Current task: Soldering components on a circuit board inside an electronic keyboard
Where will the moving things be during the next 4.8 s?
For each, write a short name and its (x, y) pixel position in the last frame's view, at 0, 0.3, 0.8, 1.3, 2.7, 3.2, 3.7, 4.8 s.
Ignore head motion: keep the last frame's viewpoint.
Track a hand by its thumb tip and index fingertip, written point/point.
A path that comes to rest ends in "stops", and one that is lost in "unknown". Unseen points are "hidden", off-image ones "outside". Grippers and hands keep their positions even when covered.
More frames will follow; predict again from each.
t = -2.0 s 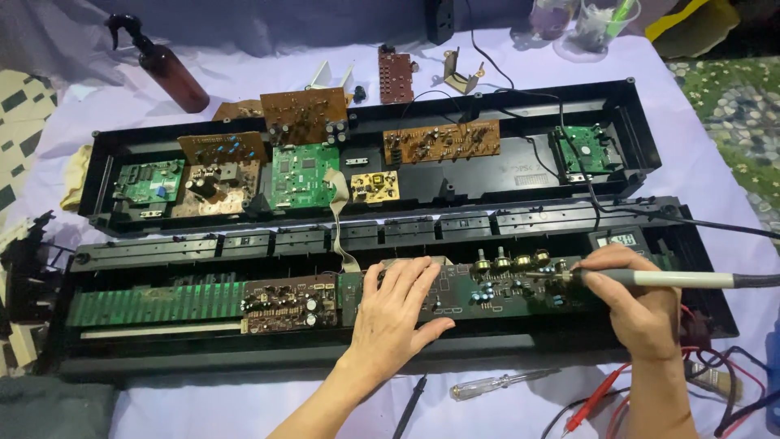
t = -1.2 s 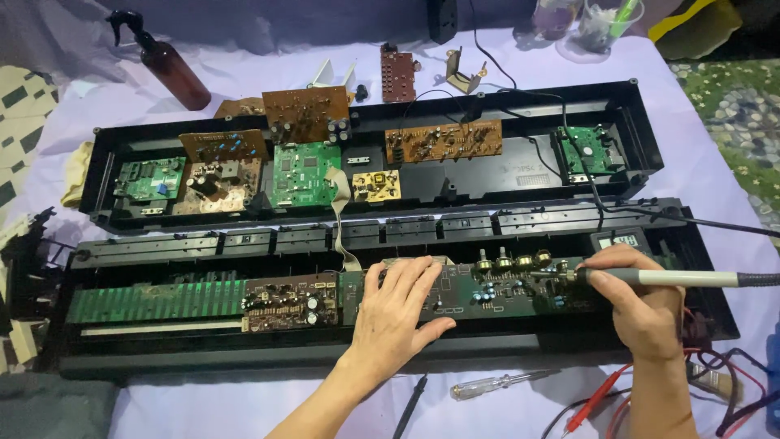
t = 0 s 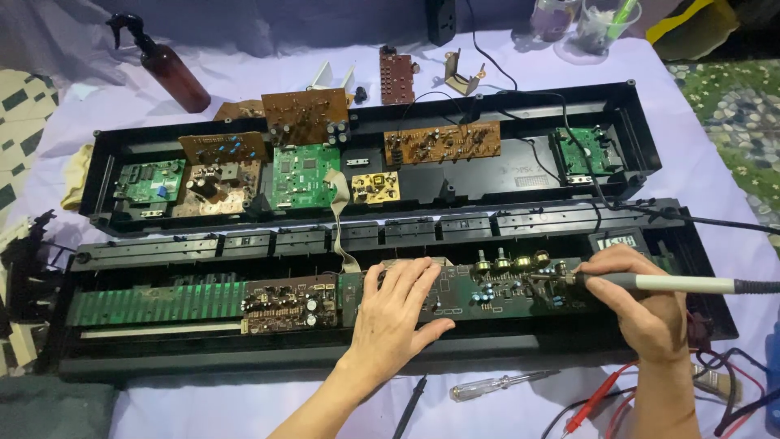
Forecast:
white and grey soldering iron: (641, 282) (644, 278) (613, 266) (521, 287) (531, 301) (536, 295) (540, 293) (542, 288)
left hand: (453, 322)/(437, 268) (452, 321)/(436, 268) (445, 315)/(425, 260) (398, 323)/(375, 267) (399, 329)/(373, 278) stops
right hand: (592, 282)/(586, 276) (596, 275)/(591, 270) (570, 266)/(566, 260) (484, 289)/(477, 280) (494, 300)/(487, 285) (500, 295)/(493, 281) (504, 293)/(496, 280) (507, 292)/(498, 285)

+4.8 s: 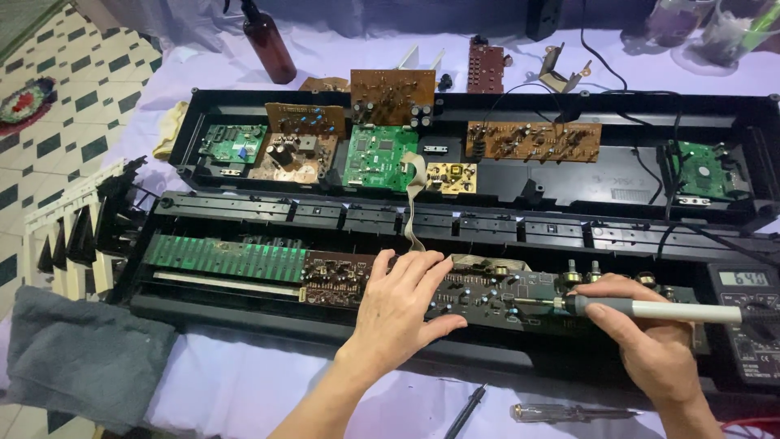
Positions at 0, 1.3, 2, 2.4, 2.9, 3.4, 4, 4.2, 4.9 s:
white and grey soldering iron: (637, 309) (632, 310) (628, 329) (638, 317) (640, 314) (632, 319) (633, 316) (629, 317) (615, 349)
right hand: (592, 306)/(581, 296) (586, 308)/(576, 295) (583, 329)/(573, 313) (591, 313)/(579, 299) (593, 313)/(582, 300) (588, 320)/(575, 306) (587, 315)/(577, 304) (581, 313)/(573, 307) (564, 339)/(561, 324)

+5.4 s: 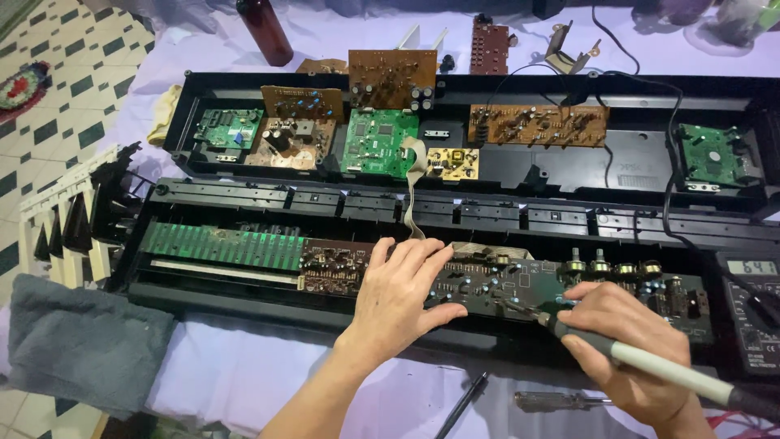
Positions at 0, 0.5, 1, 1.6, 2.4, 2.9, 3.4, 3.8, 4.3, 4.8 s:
white and grey soldering iron: (617, 351) (639, 313) (640, 305) (640, 296) (630, 301) (630, 299) (630, 296) (635, 296) (629, 299) (627, 305)
right hand: (565, 337)/(562, 324) (591, 304)/(581, 294) (594, 296)/(585, 290) (595, 288)/(584, 281) (586, 299)/(575, 288) (584, 297)/(575, 286) (586, 292)/(576, 285) (589, 293)/(580, 285) (584, 292)/(577, 279) (579, 303)/(571, 285)

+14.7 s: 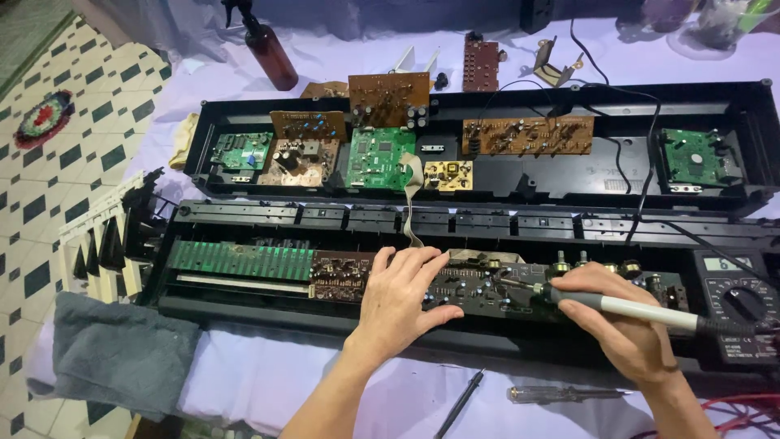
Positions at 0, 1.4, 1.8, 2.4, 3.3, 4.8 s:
white and grey soldering iron: (607, 304) (607, 302) (608, 305) (607, 303) (613, 300) (594, 315)

